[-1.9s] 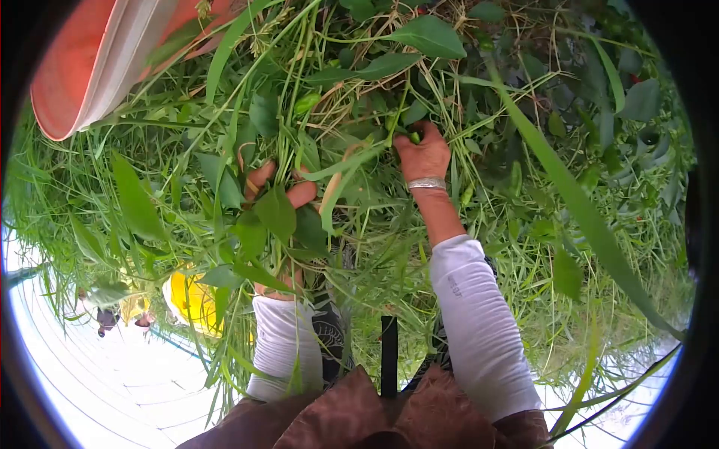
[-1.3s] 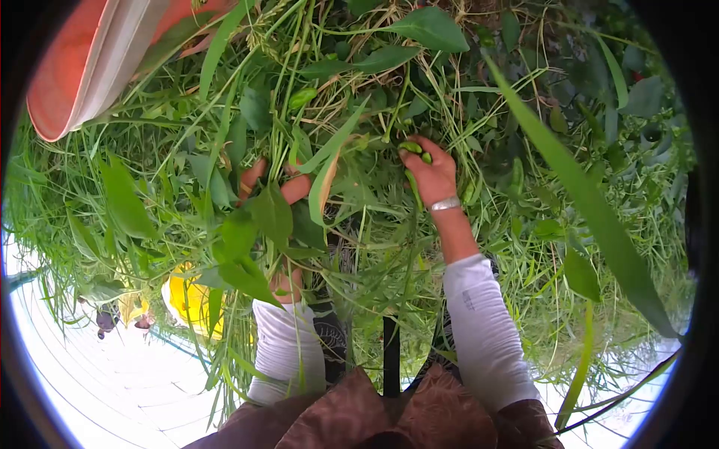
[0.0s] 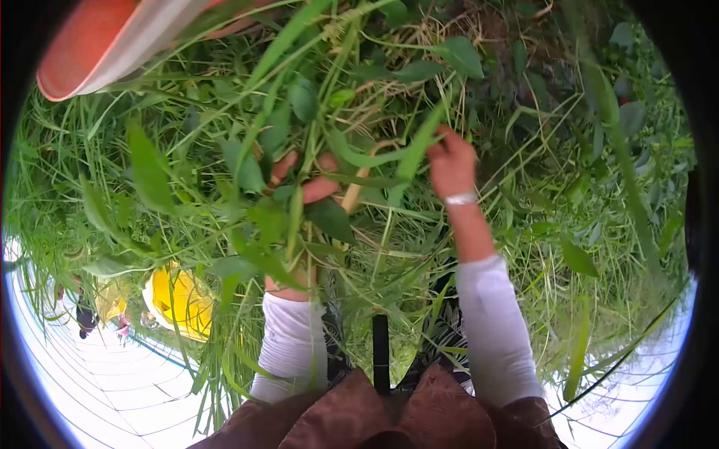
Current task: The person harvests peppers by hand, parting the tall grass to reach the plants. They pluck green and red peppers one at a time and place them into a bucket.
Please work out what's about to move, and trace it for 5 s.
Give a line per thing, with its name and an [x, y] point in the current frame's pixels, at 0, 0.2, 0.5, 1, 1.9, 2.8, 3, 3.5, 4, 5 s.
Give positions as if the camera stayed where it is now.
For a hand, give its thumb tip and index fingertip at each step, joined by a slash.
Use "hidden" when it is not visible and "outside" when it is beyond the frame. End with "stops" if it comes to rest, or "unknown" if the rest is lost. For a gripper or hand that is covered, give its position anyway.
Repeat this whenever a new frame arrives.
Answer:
handful of green peppers: hidden hidden hidden [422, 178] [374, 204] hidden hidden [428, 168] [438, 170] [465, 176]
leafy pepper plant branch: [290, 204] [278, 208] [265, 195] [278, 196] [248, 198] hidden hidden hidden hidden hidden
left hand: [267, 186]/[281, 155] [266, 183]/[275, 152] [249, 147]/[263, 148] [319, 173]/[336, 156] [244, 144]/[267, 116] unknown
right hand: [430, 144]/[427, 131] [411, 130]/[421, 129] [395, 123]/[414, 117] [407, 201]/[402, 186] [353, 210]/[361, 172] [353, 108]/[361, 101] [372, 120]/[385, 107] [417, 163]/[415, 156] [392, 103]/[399, 92] [454, 181]/[454, 159]

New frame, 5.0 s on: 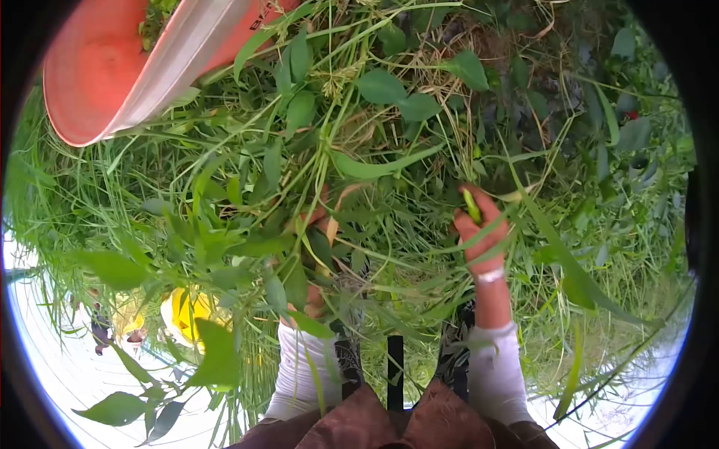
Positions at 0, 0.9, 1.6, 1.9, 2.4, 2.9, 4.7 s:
handful of green peppers: [472, 207] hidden [475, 213] [187, 204] hidden hidden hidden
right hand: [461, 212]/[461, 191] [386, 170]/[391, 162] [470, 213]/[475, 203] [189, 273]/[159, 34] [427, 180]/[448, 154] [457, 184]/[461, 163] unknown

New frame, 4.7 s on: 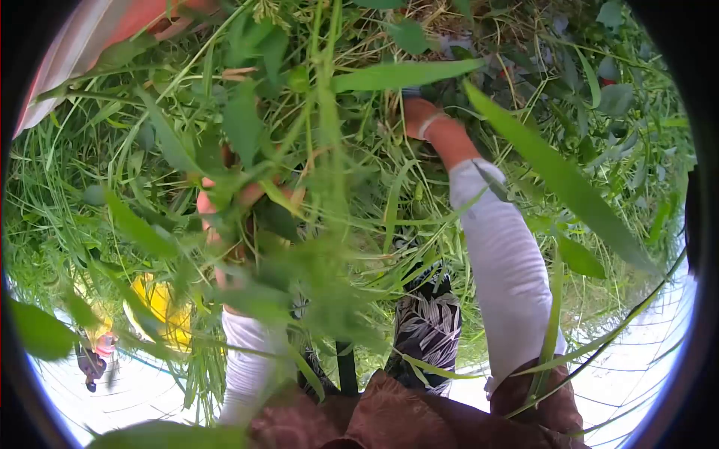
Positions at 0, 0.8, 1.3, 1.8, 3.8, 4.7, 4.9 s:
leafy pepper plant branch: hidden hidden hidden [356, 143] hidden outside outside

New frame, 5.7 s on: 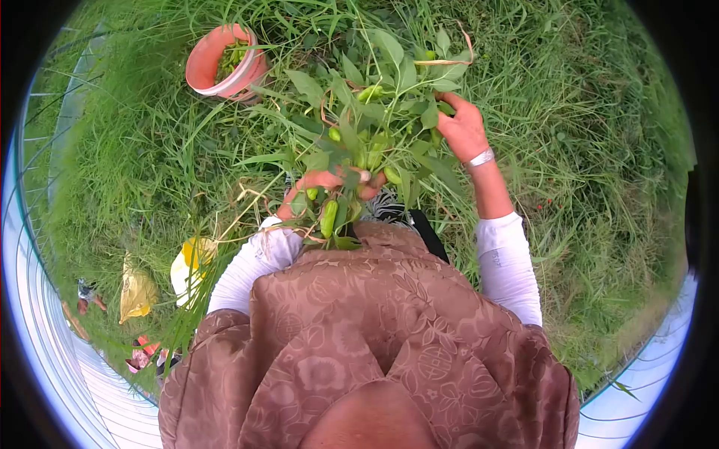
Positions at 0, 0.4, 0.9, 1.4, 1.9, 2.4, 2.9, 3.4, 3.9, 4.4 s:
leafy pepper plant branch: [371, 135] [364, 142] [365, 135] [350, 145] [367, 143] [349, 148] [350, 157] [331, 147] [326, 145] [341, 158]
handful of green peppers: [445, 109] hidden hidden hidden hidden hidden [404, 167] [425, 144] [413, 177] [411, 185]
left hand: [359, 174]/[374, 156] [368, 173]/[388, 160] [343, 194]/[353, 166] [343, 164]/[359, 168] [366, 179]/[363, 153] [353, 178]/[355, 156] [357, 172]/[360, 156] [319, 152]/[332, 146] [334, 135]/[352, 136] [355, 162]/[371, 154]
right hand: [431, 114]/[432, 99] [459, 123]/[463, 115] [408, 154]/[402, 135] [412, 177]/[410, 164] [386, 145]/[388, 134] [385, 149]/[376, 139] [373, 151]/[372, 141] [414, 120]/[398, 118] [404, 160]/[395, 154] [391, 176]/[383, 174]

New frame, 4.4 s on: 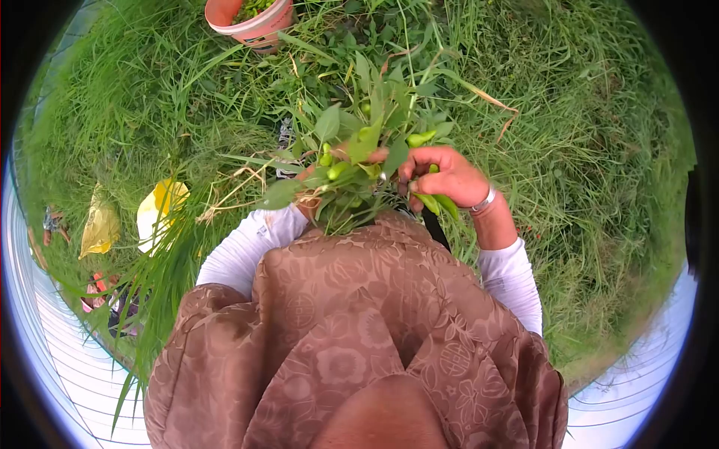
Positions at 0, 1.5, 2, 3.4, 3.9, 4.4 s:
leafy pepper plant branch: [365, 146] [321, 123] [310, 152] [281, 91] [270, 82] [254, 119]
handful of green peppers: [436, 200] [329, 116] [346, 140] [373, 140] [296, 158] [279, 192]
left hand: [382, 157]/[396, 150] [329, 137]/[345, 116] [318, 152]/[338, 142] [240, 91]/[242, 96] [239, 100]/[253, 99] [248, 129]/[263, 126]
right hand: [418, 184]/[409, 179] [329, 122]/[324, 104] [337, 150]/[337, 131] [380, 122]/[359, 122] [280, 160]/[282, 143] [262, 175]/[265, 179]

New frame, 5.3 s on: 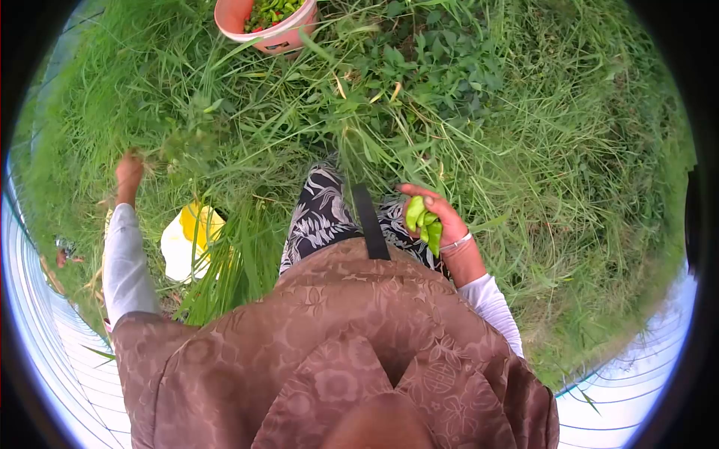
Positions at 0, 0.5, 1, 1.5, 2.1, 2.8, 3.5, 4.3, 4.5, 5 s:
handful of green peppers: [424, 221] [477, 204] outside hidden hidden hidden hidden hidden hidden hidden
left hand: [135, 158]/[133, 152] [326, 188]/[328, 177] [315, 140]/[318, 133] [451, 120]/[459, 108] [396, 145]/[396, 136] [392, 119]/[389, 121] [422, 144]/[425, 142] [348, 71]/[340, 64] [347, 66]/[340, 61] [345, 62]/[339, 59]
right hand: [429, 203]/[403, 193] [488, 177]/[463, 175] outside [458, 135]/[466, 133] [431, 149]/[432, 142] [411, 108]/[409, 104] [391, 71]/[390, 61] [448, 49]/[441, 44] [398, 70]/[393, 67] [355, 105]/[357, 99]

